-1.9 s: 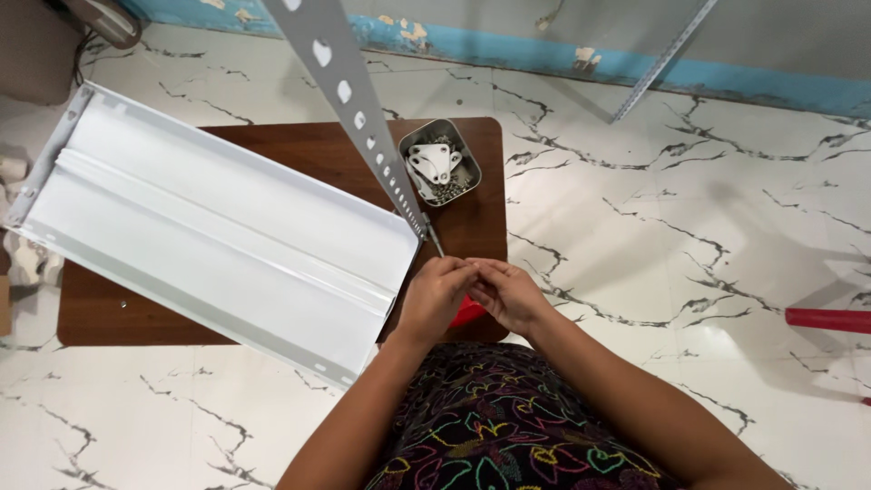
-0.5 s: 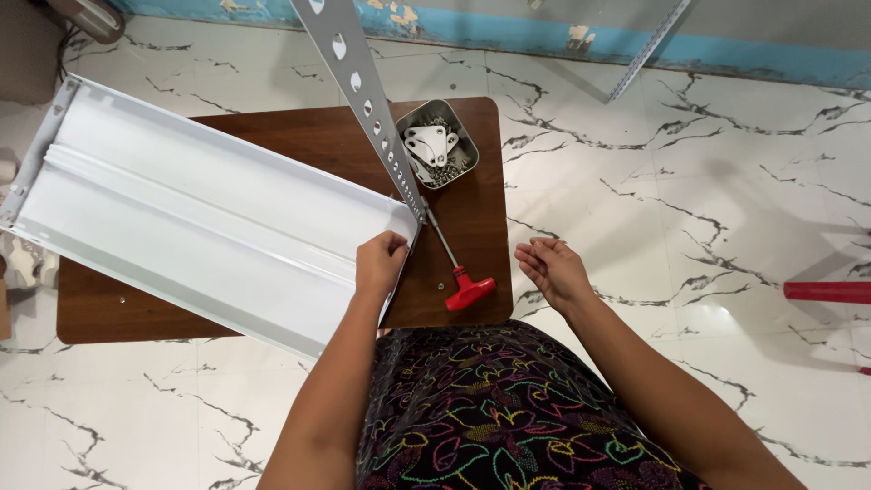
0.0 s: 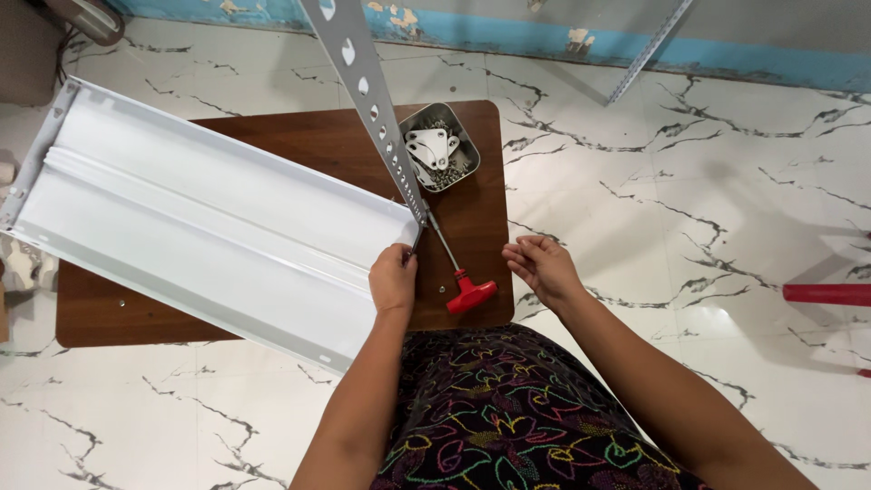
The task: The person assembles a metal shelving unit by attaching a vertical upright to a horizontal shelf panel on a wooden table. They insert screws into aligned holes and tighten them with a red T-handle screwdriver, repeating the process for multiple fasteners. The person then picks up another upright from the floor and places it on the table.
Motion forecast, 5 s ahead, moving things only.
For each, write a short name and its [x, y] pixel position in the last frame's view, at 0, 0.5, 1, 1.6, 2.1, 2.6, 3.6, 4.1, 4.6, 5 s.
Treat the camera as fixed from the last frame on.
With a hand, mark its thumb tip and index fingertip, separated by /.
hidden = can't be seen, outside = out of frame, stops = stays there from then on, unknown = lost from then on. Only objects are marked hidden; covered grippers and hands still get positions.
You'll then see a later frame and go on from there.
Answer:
white metal shelf panel with attached upright: [214, 226] [213, 220] [222, 210] [219, 207] [221, 201] stops
left hand: [413, 255]/[409, 250] [413, 259]/[410, 245] [419, 248]/[416, 238] [417, 235]/[415, 232] [420, 234]/[412, 234] [416, 232]/[407, 230] [422, 231]/[413, 234] [420, 239]/[423, 233] [420, 233]/[420, 229] [420, 232]/[422, 226]
right hand: [527, 241]/[519, 241] [468, 267]/[473, 269] [422, 251]/[430, 244] [422, 242]/[426, 244] [420, 251]/[416, 241] [422, 244]/[430, 236] [426, 240]/[431, 246] [430, 241]/[433, 245] [428, 237]/[431, 240] [426, 236]/[431, 238]

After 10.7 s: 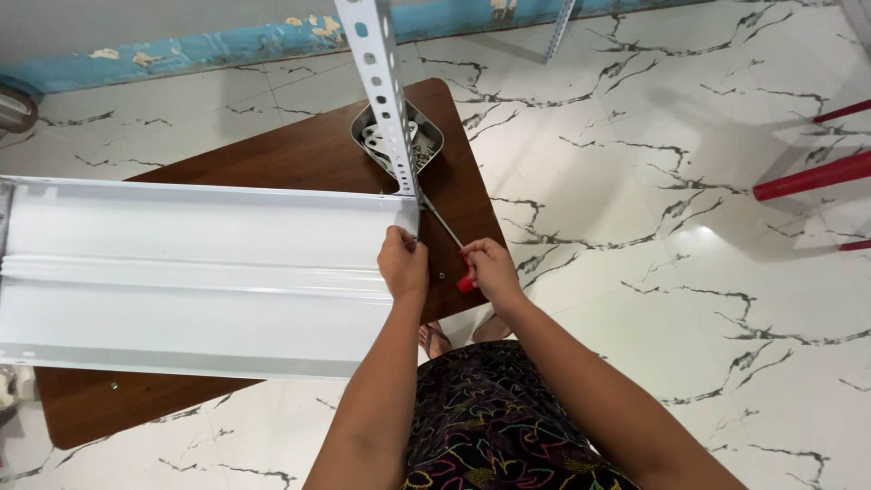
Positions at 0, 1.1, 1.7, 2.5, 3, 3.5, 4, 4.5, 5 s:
red T-handle screwdriver: [459, 245] [459, 242] [452, 227] [425, 258] stops
white metal shelf panel with attached upright: [204, 278] [206, 279] [181, 275] stops
left hand: [417, 244]/[409, 242] [417, 242]/[406, 239] [389, 246]/[380, 245] [394, 250]/[384, 252] [393, 251]/[381, 254] [394, 246]/[382, 252] stops
right hand: [473, 254]/[463, 252] [486, 229]/[479, 221] [451, 249]/[449, 245] [435, 235]/[432, 235] [421, 240]/[421, 235] [406, 240]/[403, 236] [402, 234]/[402, 236] [407, 236]/[407, 232] [409, 232]/[409, 232]

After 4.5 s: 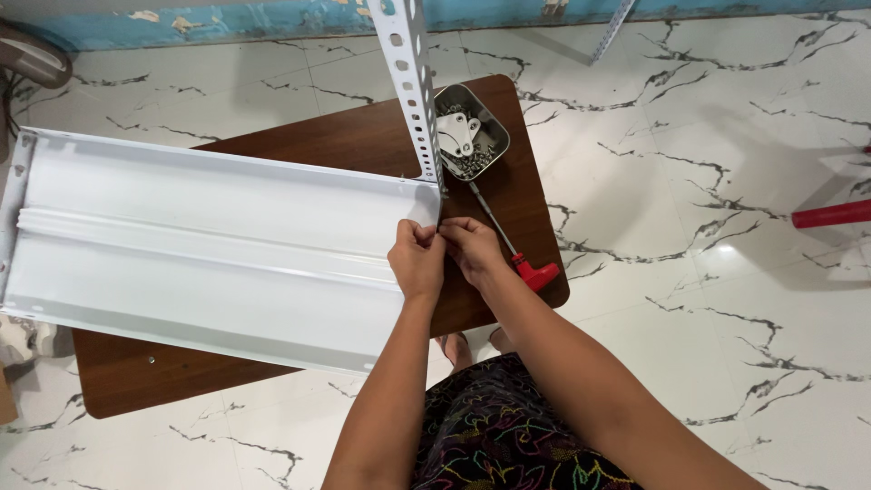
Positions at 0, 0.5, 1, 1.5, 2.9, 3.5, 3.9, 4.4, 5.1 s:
red T-handle screwdriver: [513, 250] [513, 250] [513, 250] [513, 250] [635, 266] [547, 260] [526, 252] stops
right hand: [445, 227]/[446, 223] [448, 223]/[448, 224] [462, 219]/[447, 231] [460, 220]/[446, 235] [622, 252]/[633, 239] [578, 244]/[575, 239] [559, 238]/[557, 235] [555, 234]/[556, 230] [555, 247]/[546, 247]

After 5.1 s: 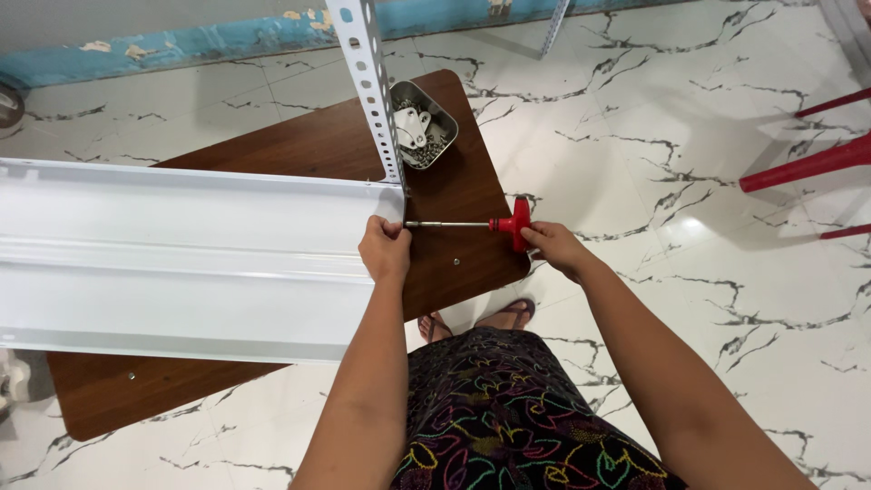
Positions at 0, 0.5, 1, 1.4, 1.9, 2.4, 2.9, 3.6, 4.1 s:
right hand: [522, 228]/[515, 230] [523, 228]/[519, 223] [523, 244]/[518, 235] [529, 237]/[523, 222] [530, 241]/[522, 231] [532, 246]/[523, 241] [527, 247]/[525, 241] [520, 252]/[518, 236] [531, 253]/[519, 228]

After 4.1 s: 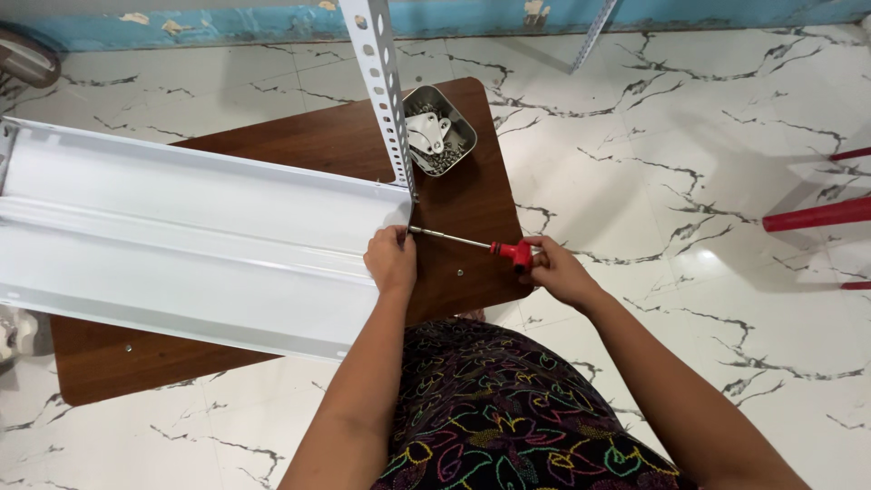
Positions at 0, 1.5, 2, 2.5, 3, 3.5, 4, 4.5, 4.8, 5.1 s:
red T-handle screwdriver: [485, 245] [487, 229] [492, 231] [491, 240] [492, 233] [494, 230] [489, 235] [488, 225] stops
right hand: [533, 267]/[524, 241] [531, 246]/[529, 222] [532, 227]/[535, 212] [536, 269]/[529, 225] [528, 251]/[531, 228] [536, 226]/[525, 240] [528, 257]/[526, 207] [521, 241]/[528, 219] [521, 215]/[529, 215] [517, 210]/[527, 212]

